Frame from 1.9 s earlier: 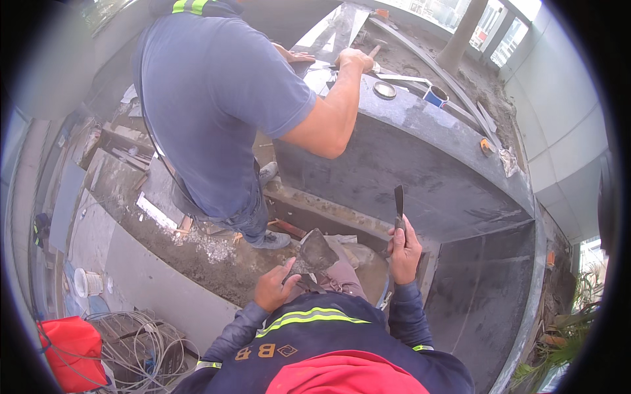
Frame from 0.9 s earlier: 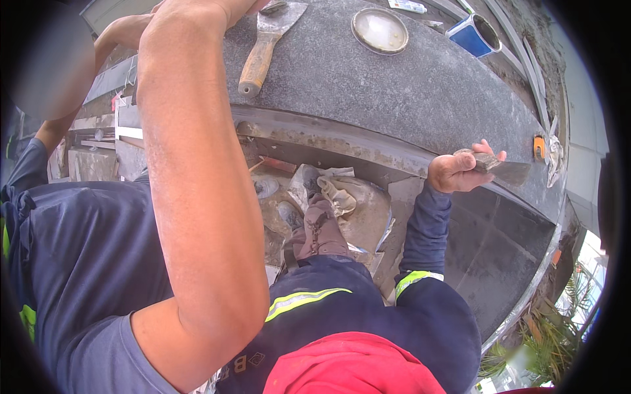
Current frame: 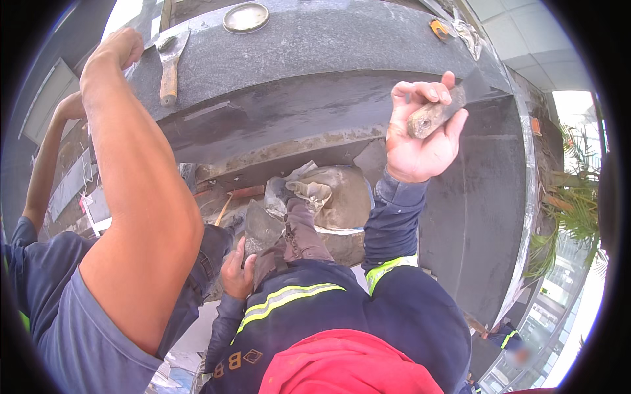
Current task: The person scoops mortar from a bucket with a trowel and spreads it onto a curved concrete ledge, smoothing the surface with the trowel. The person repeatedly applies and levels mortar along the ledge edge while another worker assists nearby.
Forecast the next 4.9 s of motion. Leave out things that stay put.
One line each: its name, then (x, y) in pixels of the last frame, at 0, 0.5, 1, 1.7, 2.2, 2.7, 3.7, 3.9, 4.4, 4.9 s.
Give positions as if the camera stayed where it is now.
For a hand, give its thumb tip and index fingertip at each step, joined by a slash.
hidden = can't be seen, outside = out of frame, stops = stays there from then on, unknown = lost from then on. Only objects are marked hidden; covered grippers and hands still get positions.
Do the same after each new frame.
wide-blade putty knife: (256, 234) (276, 250) (346, 232) (319, 238) (362, 270) (440, 269) (411, 307) (416, 327) stops
narrow-blade putty knife: (449, 104) (457, 182) (380, 223) (334, 253) (401, 268) (433, 273) hidden hidden hidden hidden
left hand: (253, 256)/(243, 237) (266, 270)/(255, 248) (348, 263)/(337, 244) (348, 272)/(339, 245) (344, 292)/(346, 269) (430, 283)/(429, 268) (404, 310)/(405, 306) (408, 329)/(409, 326) stops
right hand: (469, 113)/(453, 78) (472, 181)/(469, 158) (379, 240)/(364, 210) (493, 211)/(473, 168) (505, 289)/(498, 242) (443, 382)/(459, 363) outside outside outside outside

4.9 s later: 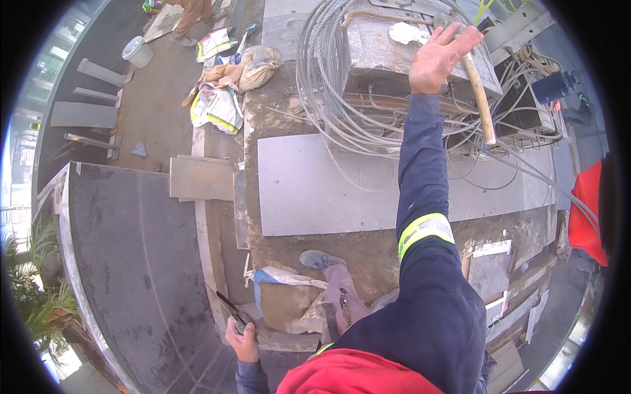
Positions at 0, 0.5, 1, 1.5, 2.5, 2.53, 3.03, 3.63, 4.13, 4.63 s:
wide-blade putty knife: (235, 315) (232, 310) (231, 314) outside outside outside (382, 383) (384, 381) (389, 377) (390, 378)
left hand: (250, 323)/(245, 318) (248, 319)/(244, 313) (252, 324)/(247, 316) outside outside outside (389, 380)/(394, 381) (391, 380)/(396, 380) (395, 376)/(400, 376) (396, 376)/(401, 376)
right hand: (456, 58)/(485, 39) (451, 103)/(476, 78) (369, 90)/(383, 52) (227, 389)/(225, 382) outside outside outside outside outside outside

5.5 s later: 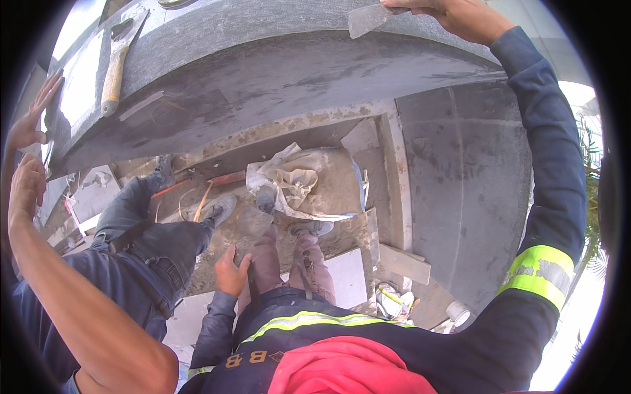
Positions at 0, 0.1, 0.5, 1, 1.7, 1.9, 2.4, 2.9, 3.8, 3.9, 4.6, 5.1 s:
wide-blade putty knife: (246, 233) (247, 233) (253, 230) (251, 236) (243, 243) (244, 240) (237, 242) (234, 245) (230, 248) (230, 250) (229, 246) (427, 272)
narrow-blade putty knife: (383, 13) (390, 15) (452, 21) (428, 75) (364, 62) (338, 72) (391, 58) (320, 62) (270, 85) (278, 75) (227, 144) (460, 272)
left hand: (248, 257)/(234, 245) (248, 256)/(233, 244) (255, 254)/(239, 242) (255, 259)/(239, 245) (245, 266)/(229, 253) (244, 264)/(230, 250) (238, 267)/(223, 253) (235, 269)/(220, 256) (234, 272)/(219, 261) (233, 274)/(218, 264) (232, 271)/(219, 261) (402, 289)/(403, 271)
right hand: (416, 8)/(387, 4) (426, 13)/(399, 10) (476, 39)/(459, 26) (426, 86)/(431, 73) (353, 79)/(367, 65) (340, 91)/(352, 71) (379, 64)/(390, 56) (304, 75)/(324, 59) (262, 108)/(276, 84) (266, 97)/(282, 74) (236, 164)/(234, 139) (454, 289)/(462, 269)

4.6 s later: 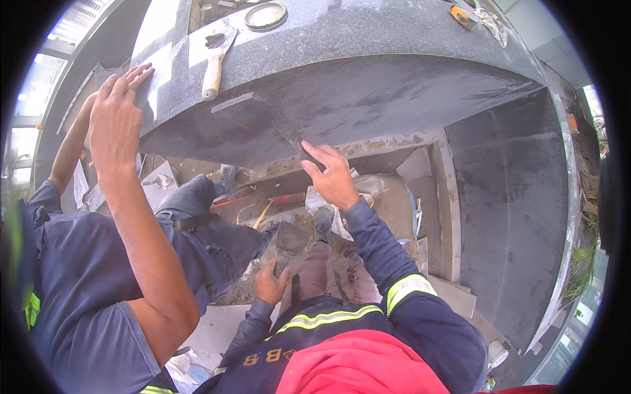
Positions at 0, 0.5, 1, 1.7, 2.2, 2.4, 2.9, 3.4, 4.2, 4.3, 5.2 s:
wide-blade putty knife: (287, 246) (471, 270) (488, 332) (480, 368) (483, 390) outside outside (519, 372) (559, 328) (560, 325) (563, 314)
narrow-blade putty knife: (299, 146) (503, 272) (488, 356) (477, 380) outside outside outside (514, 377) (565, 320) (560, 326) (569, 306)
left hand: (287, 269)/(275, 260) (447, 284)/(449, 270) (487, 340)/(482, 325) (488, 366)/(481, 361) (486, 387)/(481, 385) outside outside/(490, 393) (519, 369)/(520, 366) (556, 333)/(557, 327) (556, 331)/(557, 326) (559, 321)/(559, 315)
right hand: (306, 163)/(304, 142) (496, 289)/(504, 270) (480, 356)/(487, 350) (470, 385)/(476, 377) outside outside outside (516, 379)/(516, 375) (560, 327)/(564, 321) (558, 328)/(563, 322) (564, 314)/(567, 307)

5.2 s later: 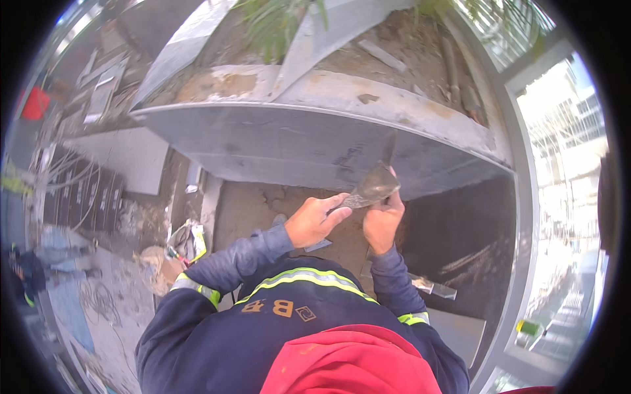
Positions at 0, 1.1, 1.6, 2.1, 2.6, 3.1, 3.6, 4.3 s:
wide-blade putty knife: (365, 193) (424, 99) (401, 89) (383, 89) (397, 88) (364, 94) (347, 84) (314, 99)
narrow-blade putty knife: (387, 163) (447, 113) (425, 101) (409, 91) (446, 76) (406, 124) (394, 87) (366, 83)
left hand: (346, 211)/(346, 195) (431, 106)/(412, 107) (409, 103)/(395, 101) (392, 104)/(379, 100) (395, 92)/(394, 95) (363, 105)/(354, 100) (359, 110)/(342, 100) (330, 123)/(308, 113)
right hand: (371, 193)/(382, 170) (440, 130)/(454, 111) (423, 118)/(438, 97) (406, 111)/(421, 88) (453, 82)/(440, 85) (423, 123)/(410, 148) (408, 101)/(395, 106) (381, 100)/(377, 111)

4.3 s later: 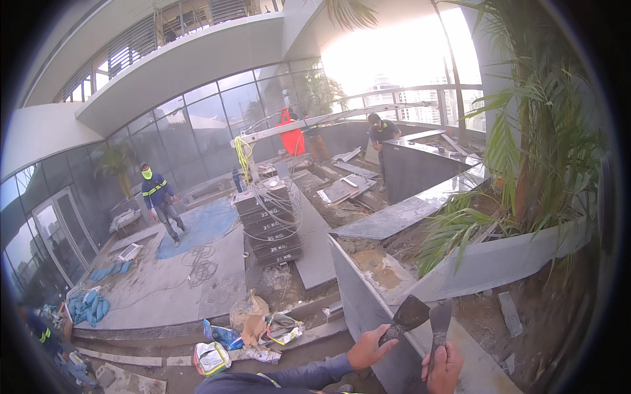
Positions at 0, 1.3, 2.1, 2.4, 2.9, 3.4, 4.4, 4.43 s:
wide-blade putty knife: (402, 321) (426, 290) (441, 321) (420, 316) (419, 324) (429, 333) (384, 307) (381, 308)
narrow-blade putty knife: (439, 333) (424, 323) (455, 331) (433, 325) (439, 331) (448, 340) (378, 332) (378, 328)
left hand: (396, 342)/(392, 326) (421, 318)/(422, 296) (426, 343)/(432, 322) (412, 339)/(415, 323) (411, 344)/(412, 335) (419, 353)/(422, 341) (381, 334)/(382, 318) (379, 334)/(379, 317)
right hand: (435, 350)/(430, 357) (417, 336)/(414, 335) (468, 331)/(449, 335) (441, 337)/(424, 342) (444, 340)/(428, 343) (446, 355)/(428, 357) (386, 339)/(375, 348) (389, 333)/(377, 341)

